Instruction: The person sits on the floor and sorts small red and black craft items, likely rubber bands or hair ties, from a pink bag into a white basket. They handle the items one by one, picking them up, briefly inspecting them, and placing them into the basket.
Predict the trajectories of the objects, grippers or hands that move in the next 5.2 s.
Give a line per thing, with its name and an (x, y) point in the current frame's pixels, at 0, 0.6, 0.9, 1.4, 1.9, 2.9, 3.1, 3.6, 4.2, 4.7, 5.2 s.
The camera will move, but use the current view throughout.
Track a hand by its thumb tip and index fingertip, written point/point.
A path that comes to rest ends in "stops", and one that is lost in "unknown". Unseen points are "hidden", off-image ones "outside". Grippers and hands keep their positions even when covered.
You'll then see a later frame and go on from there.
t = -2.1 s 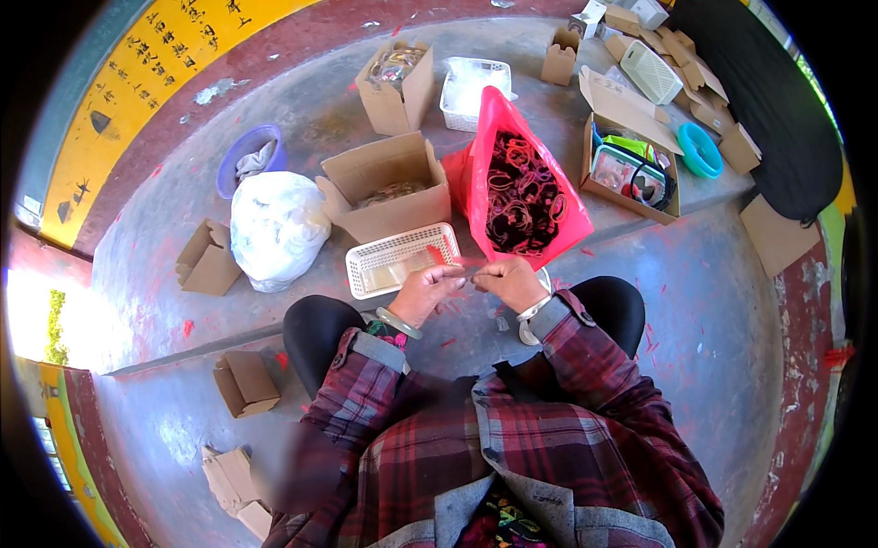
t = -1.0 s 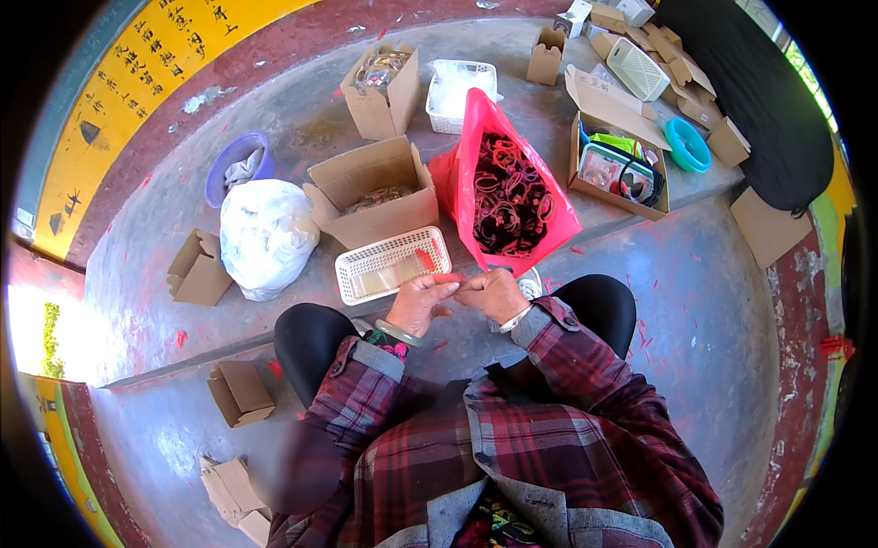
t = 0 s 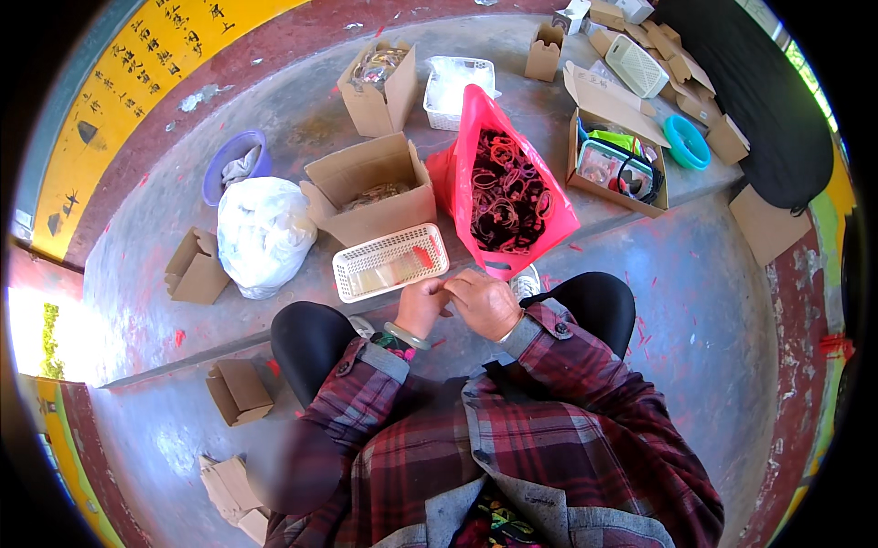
small clear plastic pouch with red strip: (444, 284) (438, 276) (444, 270) (441, 267) (450, 272) (458, 268) (458, 268) (457, 268) (457, 270) (455, 268) (446, 268)
left hand: (451, 292)/(455, 291) (438, 274)/(446, 268) (455, 288)/(465, 284) (442, 279)/(450, 278) (447, 292)/(439, 281) (453, 283)/(454, 285) (453, 283)/(454, 283) (451, 281)/(455, 284) (453, 283)/(458, 285) (451, 282)/(454, 280) (452, 278)/(463, 283)
right hand: (457, 294)/(453, 288) (452, 305)/(452, 306) (451, 304)/(452, 306) (454, 296)/(460, 289) (447, 282)/(449, 289) (461, 293)/(461, 293) (462, 290)/(461, 290) (463, 290)/(464, 291) stops

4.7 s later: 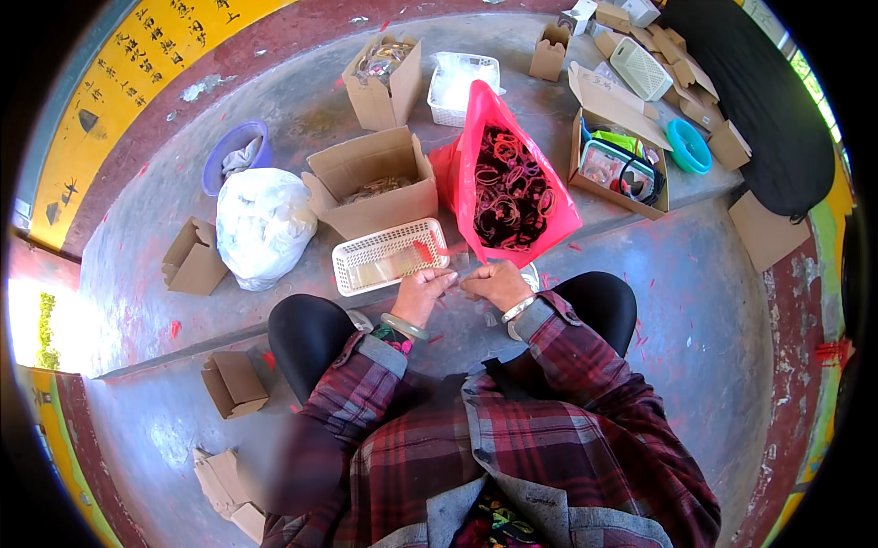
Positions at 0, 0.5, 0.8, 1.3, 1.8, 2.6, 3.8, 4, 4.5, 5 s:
small clear plastic pouch with red strip: (456, 263) (447, 263) (444, 262) (451, 260) (449, 260) (459, 273) (467, 296) stops
left hand: (452, 277)/(455, 276) (453, 274)/(463, 279) (444, 268)/(456, 274) (452, 273)/(458, 273) (451, 274)/(458, 272) (454, 282)/(458, 280) (460, 314)/(469, 305) (460, 312)/(468, 304) (456, 305)/(458, 294) (457, 309)/(459, 300)
right hand: (464, 284)/(466, 288) (459, 291)/(471, 288) (465, 274)/(472, 266) (466, 282)/(468, 285) (464, 282)/(465, 285) (464, 276)/(460, 261) (468, 307)/(464, 298) (468, 310)/(464, 304) (462, 296)/(459, 293) (464, 300)/(461, 297)

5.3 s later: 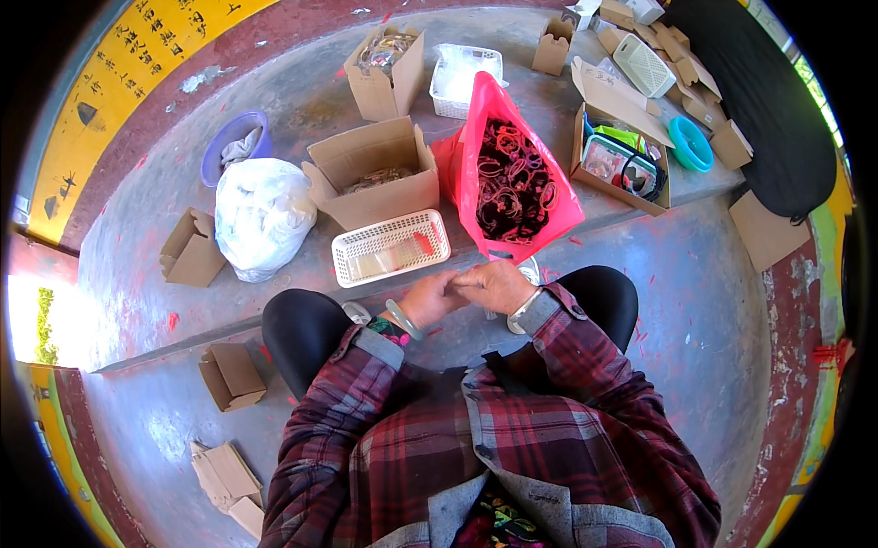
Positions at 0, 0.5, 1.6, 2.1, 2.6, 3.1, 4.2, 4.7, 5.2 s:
small clear plastic pouch with red strip: (460, 284) (455, 279) (458, 263) (437, 266) (420, 246) (423, 247) (422, 246) stops
thin pale looped bands: hidden hidden hidden hidden hidden hidden hidden (519, 177) (520, 153)
left hand: (464, 301)/(466, 285) (462, 291)/(459, 272) (454, 267)/(460, 262) (444, 268)/(451, 265) (421, 249)/(427, 247) stops
right hand: (462, 291)/(458, 287) (467, 286)/(463, 278) (468, 272)/(466, 264) (459, 286)/(445, 258) (476, 237)/(465, 221) (501, 209)/(503, 201) (502, 197)/(501, 192) (520, 154)/(524, 166) (541, 142)/(542, 156)

